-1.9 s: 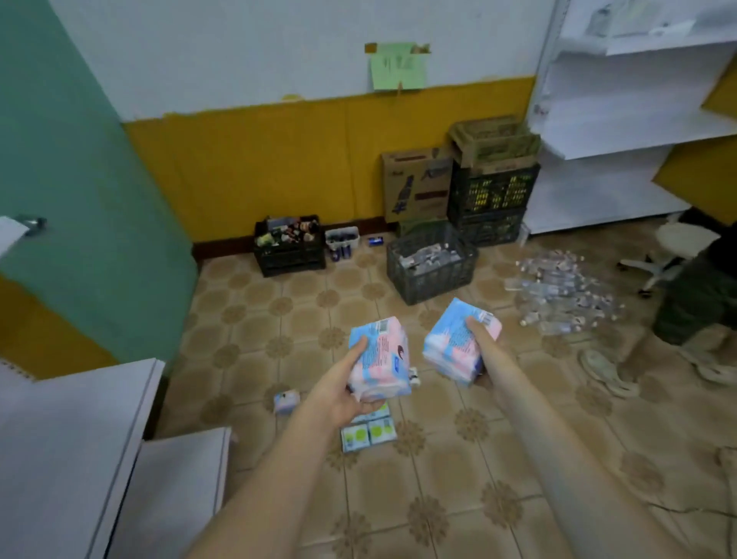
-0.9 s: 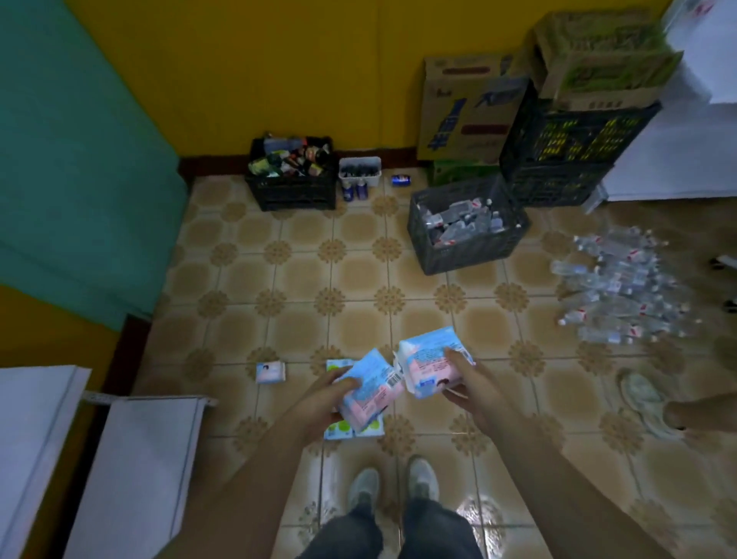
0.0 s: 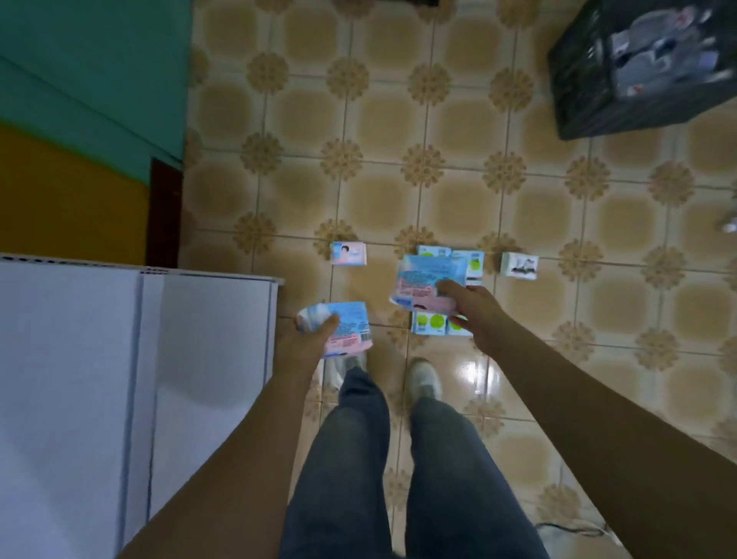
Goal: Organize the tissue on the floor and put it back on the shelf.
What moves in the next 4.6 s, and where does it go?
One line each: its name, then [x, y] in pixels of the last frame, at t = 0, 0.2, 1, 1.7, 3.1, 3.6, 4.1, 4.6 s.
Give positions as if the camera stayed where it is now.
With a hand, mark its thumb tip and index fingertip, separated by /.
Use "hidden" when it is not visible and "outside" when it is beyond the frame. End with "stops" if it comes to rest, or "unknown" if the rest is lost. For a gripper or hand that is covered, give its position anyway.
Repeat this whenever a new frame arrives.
pink and blue tissue pack: [340, 327] [345, 300] [346, 288] stops
pink and blue tissue pack: [430, 284] [402, 267] [388, 266] stops
left hand: [338, 316]/[327, 323] [344, 296]/[339, 301] [351, 313]/[332, 303] unknown
right hand: [435, 285]/[438, 296] [404, 270]/[410, 277] [385, 268]/[405, 250] unknown

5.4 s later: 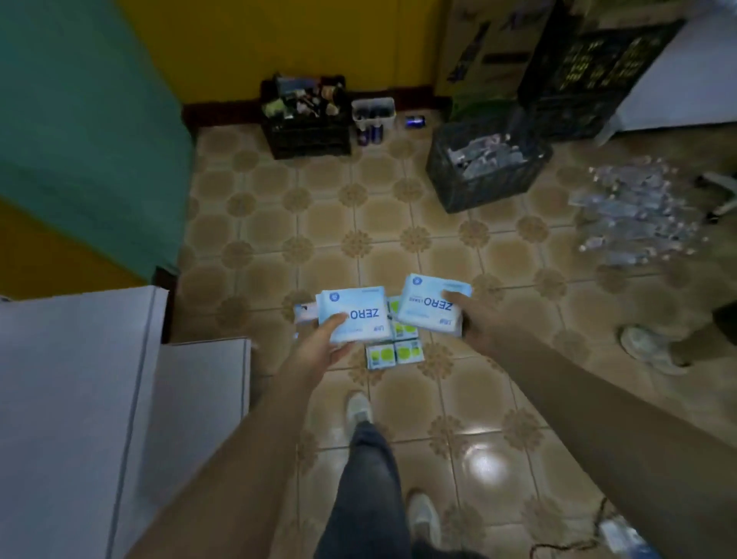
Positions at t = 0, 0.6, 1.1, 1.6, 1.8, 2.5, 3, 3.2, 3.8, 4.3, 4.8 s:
light blue ZERO pack: [355, 315] [373, 301] [378, 309] stops
light blue ZERO pack: [434, 304] [408, 296] [404, 306] stops
left hand: [347, 319]/[345, 316] [368, 305]/[366, 304] [375, 316]/[362, 310] [343, 251]/[320, 245] [279, 203]/[245, 197] unknown
right hand: [442, 297]/[440, 303] [413, 297]/[417, 299] [405, 303]/[417, 301] [308, 152]/[317, 145] [135, 36]/[142, 39] unknown

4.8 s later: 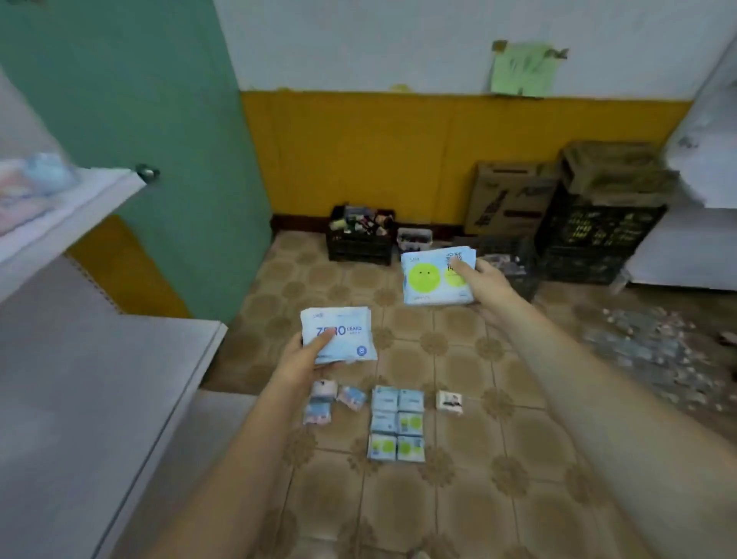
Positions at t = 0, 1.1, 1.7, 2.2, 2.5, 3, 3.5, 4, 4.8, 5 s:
light blue ZERO pack: [339, 334] [385, 423] stops
blue pack with green smiley circles: [438, 277] [414, 427] stops
white tissue pack with cat drawing: outside outside outside outside outside outside outside outside [258, 441] [351, 416]
white tissue pack with cat drawing: outside outside outside outside outside outside outside outside [339, 432] [415, 416]
left hand: [334, 333]/[330, 332] [383, 424]/[372, 425] [374, 350]/[364, 348] [201, 239]/[179, 230] outside outside outside outside [258, 450]/[225, 406] [357, 425]/[333, 390]
right hand: [449, 259]/[450, 266] [415, 425]/[422, 433] [377, 287]/[386, 281] [94, 95]/[98, 93] outside outside outside outside [313, 439]/[342, 429] [403, 419]/[432, 401]

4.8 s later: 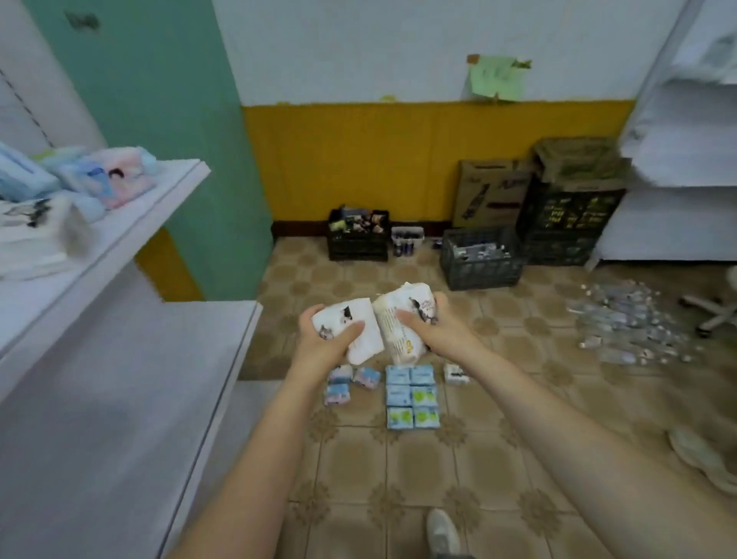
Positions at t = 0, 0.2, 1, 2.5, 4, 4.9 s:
white tissue pack with cat drawing: [349, 330] [403, 329] [447, 338] [465, 409] hidden hidden
white tissue pack with cat drawing: [405, 322] [450, 327] [507, 338] [460, 390] stops
left hand: [359, 323]/[324, 304] [412, 328]/[387, 310] [458, 332]/[428, 327] [459, 406]/[456, 409] [212, 281]/[146, 273] outside
right hand: [398, 310]/[415, 306] [447, 319]/[464, 310] [504, 341]/[515, 334] [465, 405]/[467, 406] [88, 173]/[72, 124] outside

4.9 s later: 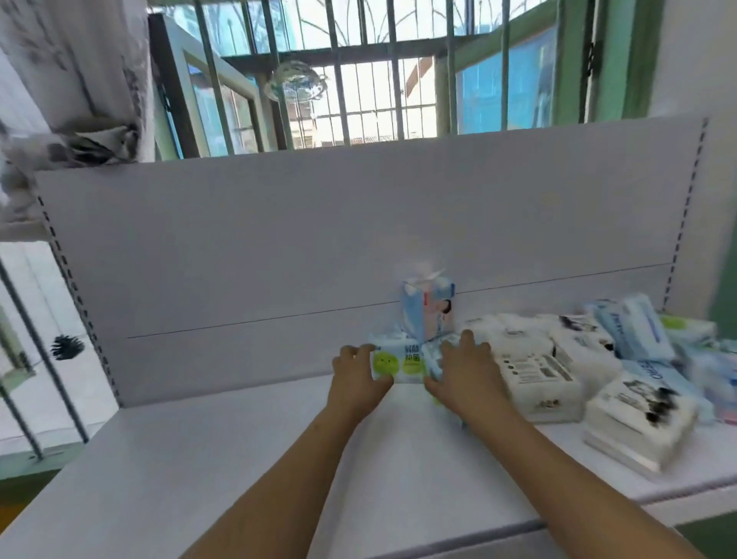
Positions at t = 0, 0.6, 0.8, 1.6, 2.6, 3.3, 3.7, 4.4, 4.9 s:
blue pack with green smiley circles: [435, 360] [443, 357] [440, 338] hidden outside outside stops
light blue ZERO pack: [519, 462] [478, 416] [478, 400] hidden outside outside stops
left hand: [390, 374]/[374, 348] [440, 360]/[438, 343] [445, 343]/[457, 334] unknown
right hand: [425, 377]/[446, 348] [449, 352]/[462, 338] [477, 320]/[479, 315] unknown

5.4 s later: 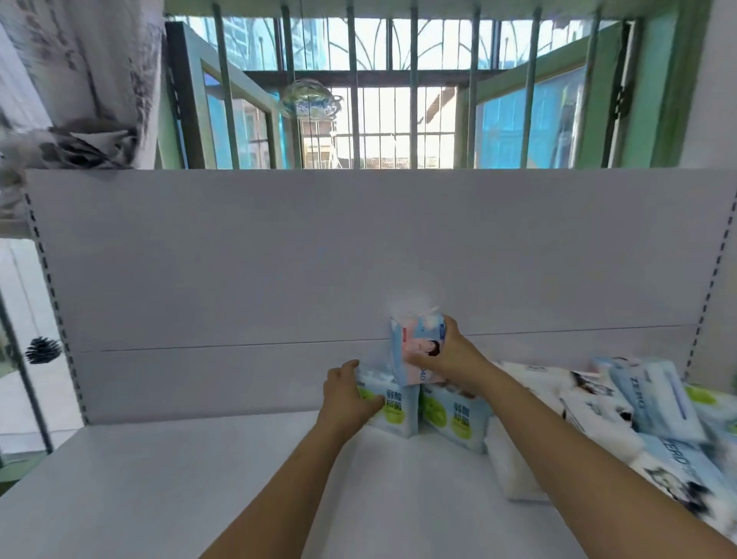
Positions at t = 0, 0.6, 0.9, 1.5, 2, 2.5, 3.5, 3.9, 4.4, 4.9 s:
blue pack with green smiley circles: [387, 402] [347, 387] [354, 396] [361, 380] outside hidden hidden outside outside hidden
blue pack with green smiley circles: [455, 414] [455, 414] [419, 381] [469, 358] outside hidden hidden hidden hidden hidden
pink and blue tissue pack: [418, 348] [407, 361] [410, 437] [410, 437] [410, 437] hidden hidden hidden hidden hidden
left hand: [382, 396]/[358, 361] [349, 382]/[343, 374] [358, 387]/[349, 383] [364, 369]/[363, 367] outside/[627, 512] unknown
right hand: [406, 358]/[433, 321] [397, 370]/[405, 351] [416, 379]/[441, 359] [486, 349]/[497, 351] outside unknown

